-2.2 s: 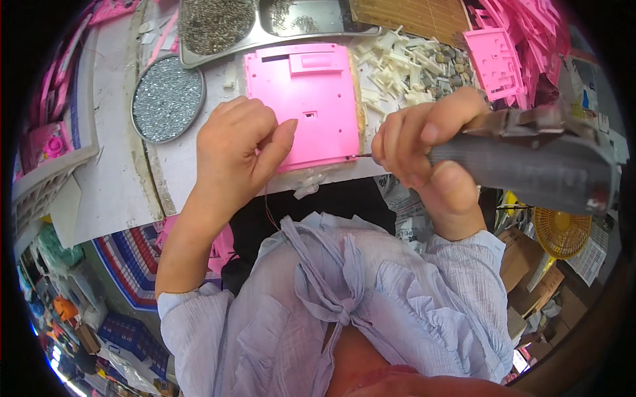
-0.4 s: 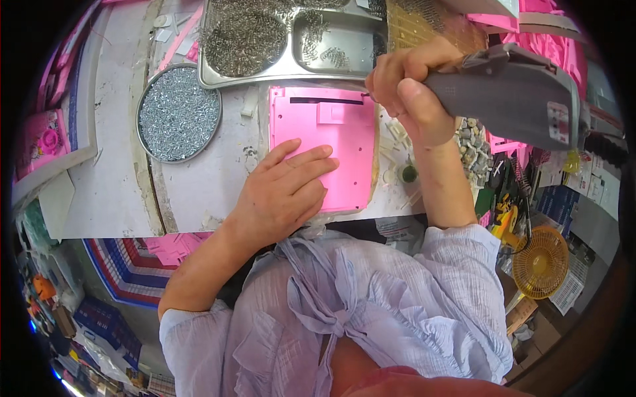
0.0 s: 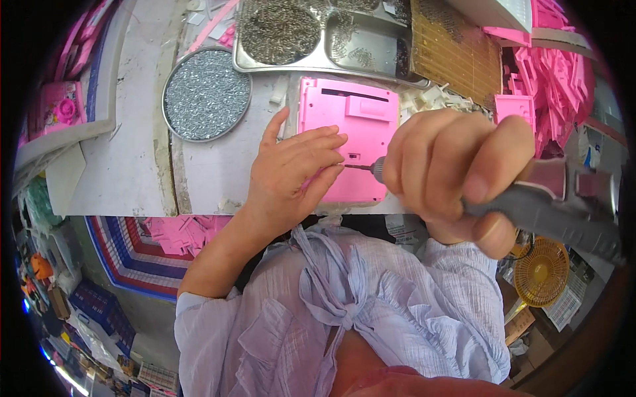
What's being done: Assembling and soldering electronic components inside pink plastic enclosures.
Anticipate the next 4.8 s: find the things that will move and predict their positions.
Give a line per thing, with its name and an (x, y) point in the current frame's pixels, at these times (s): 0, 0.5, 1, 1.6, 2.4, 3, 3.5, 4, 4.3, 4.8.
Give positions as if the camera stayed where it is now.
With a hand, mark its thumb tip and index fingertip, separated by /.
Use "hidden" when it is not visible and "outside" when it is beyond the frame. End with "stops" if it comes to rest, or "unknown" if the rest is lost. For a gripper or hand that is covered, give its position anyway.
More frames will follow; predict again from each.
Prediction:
grey electric screwdriver: (522, 203) (491, 127) (421, 22) (454, 81) (460, 209) (402, 217) (436, 262) (394, 262) (538, 199) (518, 171)
left hand: (333, 168)/(334, 162) (246, 118)/(238, 109) (211, 104)/(207, 103) (220, 98)/(213, 99) (256, 133)/(249, 123) (259, 152)/(252, 151) (301, 197)/(301, 188) (292, 195)/(314, 170) (336, 176)/(362, 150) (336, 175)/(360, 149)
right hand: (486, 248)/(481, 180) (414, 110)/(400, 67) (309, 45)/(329, 46) (324, 98)/(320, 61) (339, 229)/(341, 163) (281, 200)/(296, 183) (345, 283)/(341, 219) (293, 241)/(302, 219) (495, 189)/(490, 148) (460, 153)/(459, 134)

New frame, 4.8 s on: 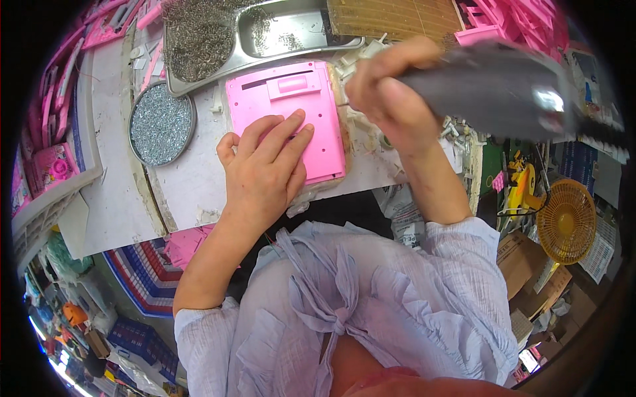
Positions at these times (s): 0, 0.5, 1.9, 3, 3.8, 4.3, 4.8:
grey electric screwdriver: (482, 91) (463, 63) (502, 4) outside stops
open pink enclosure with circuit board: hidden hidden (132, 2) (138, 25) (270, 135) (291, 125) (291, 126)
left hand: (295, 161)/(307, 127) (297, 160)/(309, 127) (174, 264)/(172, 266) (111, 118)/(133, 86) (239, 73)/(234, 58) (293, 189)/(295, 169) (294, 190)/(297, 170)
right hand: (386, 90)/(381, 69) (370, 68)/(352, 40) outside (319, 92)/(294, 92) (322, 122)/(305, 83) (328, 118)/(326, 104) (311, 115)/(308, 101)

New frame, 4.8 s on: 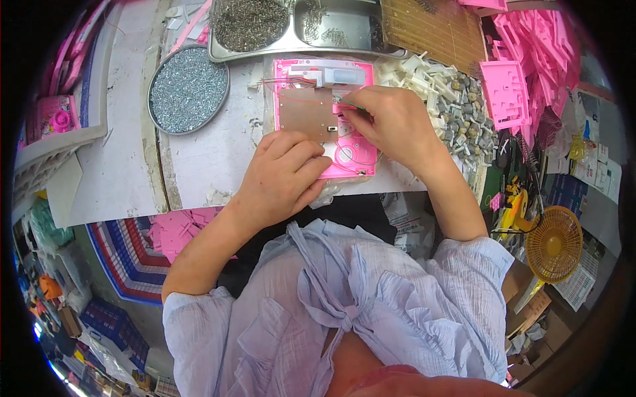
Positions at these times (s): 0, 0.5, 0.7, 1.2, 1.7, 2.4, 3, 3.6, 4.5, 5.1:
left hand: (317, 183)/(326, 163) (318, 182)/(327, 163) (319, 183)/(328, 163) (319, 183)/(328, 164) (317, 182)/(327, 164) (324, 182)/(332, 165) (324, 181)/(331, 165) (335, 144)/(332, 115) (324, 141)/(337, 111) (340, 184)/(359, 140)
right hand: (348, 113)/(346, 99) (347, 105)/(344, 95) (347, 105)/(347, 102) (359, 122)/(349, 108) (353, 107)/(359, 104) (353, 104)/(374, 82) (355, 101)/(374, 70) (346, 101)/(367, 71) (360, 97)/(368, 85) (405, 167)/(402, 157)

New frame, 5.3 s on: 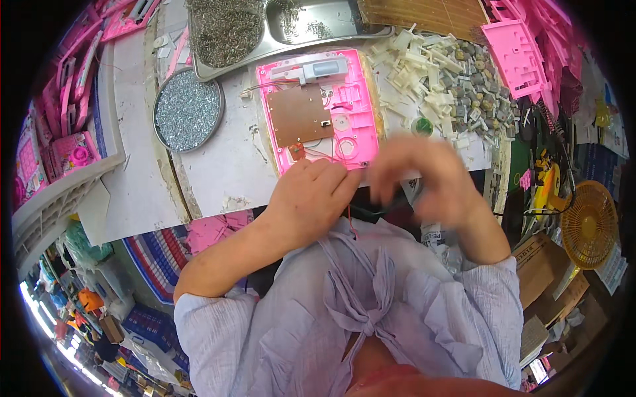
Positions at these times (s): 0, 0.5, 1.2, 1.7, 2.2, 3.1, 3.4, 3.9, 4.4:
white plastic lever piece: hidden hidden hidden hidden hidden hidden hidden (446, 58) (430, 47)
left hand: (342, 200)/(360, 169) (279, 188)/(272, 191) (297, 189)/(294, 178) (299, 194)/(294, 182) (296, 189)/(293, 178) (296, 183)/(293, 172) (294, 188)/(292, 178) (287, 50)/(286, 44) (312, 17)/(305, 6)
right hand: (387, 209)/(369, 170) (318, 185)/(304, 161) (376, 115)/(377, 99) unknown

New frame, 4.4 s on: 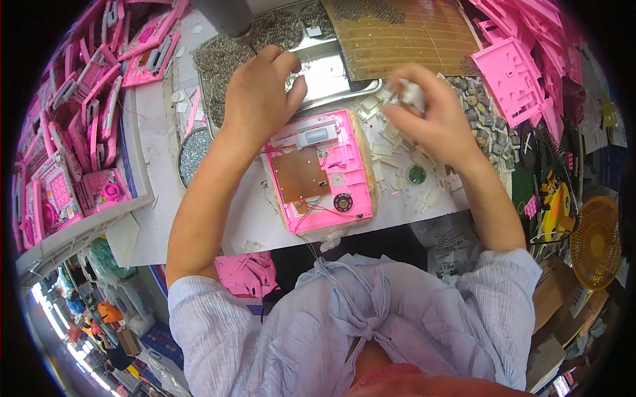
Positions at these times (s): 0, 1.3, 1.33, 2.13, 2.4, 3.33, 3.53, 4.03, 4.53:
white plastic lever piece: (409, 96) (328, 86) (327, 87) (360, 51) (366, 73) (365, 72) (363, 78) (355, 103) (362, 80)
small tangle of metal springs: hidden hidden hidden (316, 64) (328, 70) (326, 70) (326, 78) (326, 76) (318, 73)
left hand: (301, 79)/(293, 68) (308, 53)/(296, 81) (309, 54)/(295, 81) (296, 67)/(312, 75) (289, 70)/(300, 92) (305, 48)/(307, 68) (311, 58)/(308, 74) (321, 65)/(302, 98) (308, 66)/(311, 84)
right hand: (388, 109)/(386, 87) (324, 81)/(324, 72) (323, 82)/(322, 73) (323, 62)/(319, 57) (334, 75)/(325, 64) (339, 79)/(332, 70) (336, 83)/(327, 75) (343, 84)/(332, 82) (336, 75)/(330, 71)

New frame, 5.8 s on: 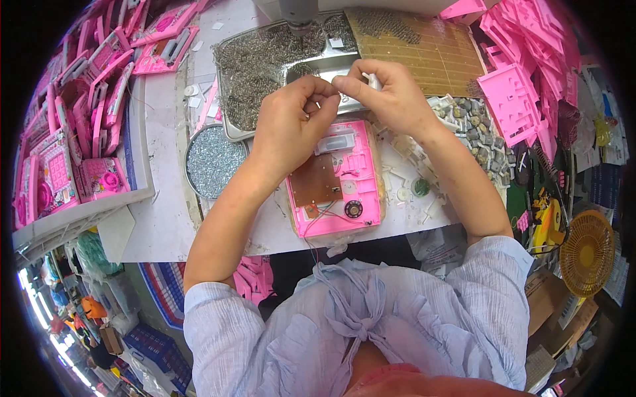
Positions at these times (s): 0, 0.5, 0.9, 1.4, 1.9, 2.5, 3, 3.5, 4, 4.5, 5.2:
white plastic lever piece: (374, 81) (373, 88) (389, 118) (387, 116) (384, 114) (380, 130) (348, 109) (358, 210) (350, 239) (382, 226) (368, 187)
small tangle of metal springs: (336, 91) (344, 110) (339, 109) (343, 122) (342, 140) (338, 145) hidden hidden hidden hidden hidden
left hand: (335, 101)/(329, 95) (337, 97)/(334, 118) (323, 93)/(311, 130) (334, 115)/(327, 139) (333, 118)/(321, 153) (330, 124)/(319, 157) (304, 114)/(297, 133) (329, 221)/(322, 218) (341, 248)/(341, 243) (360, 220)/(356, 215) (327, 186)/(326, 180)
right hand: (337, 91)/(350, 99) (345, 98)/(355, 113) (352, 111)/(349, 101) (328, 93)/(352, 128) (344, 125)/(346, 129) (343, 138)/(342, 139) (355, 101)/(346, 91) (367, 218)/(352, 197) (362, 249)/(338, 217) (398, 231)/(392, 211) (386, 194)/(380, 181)

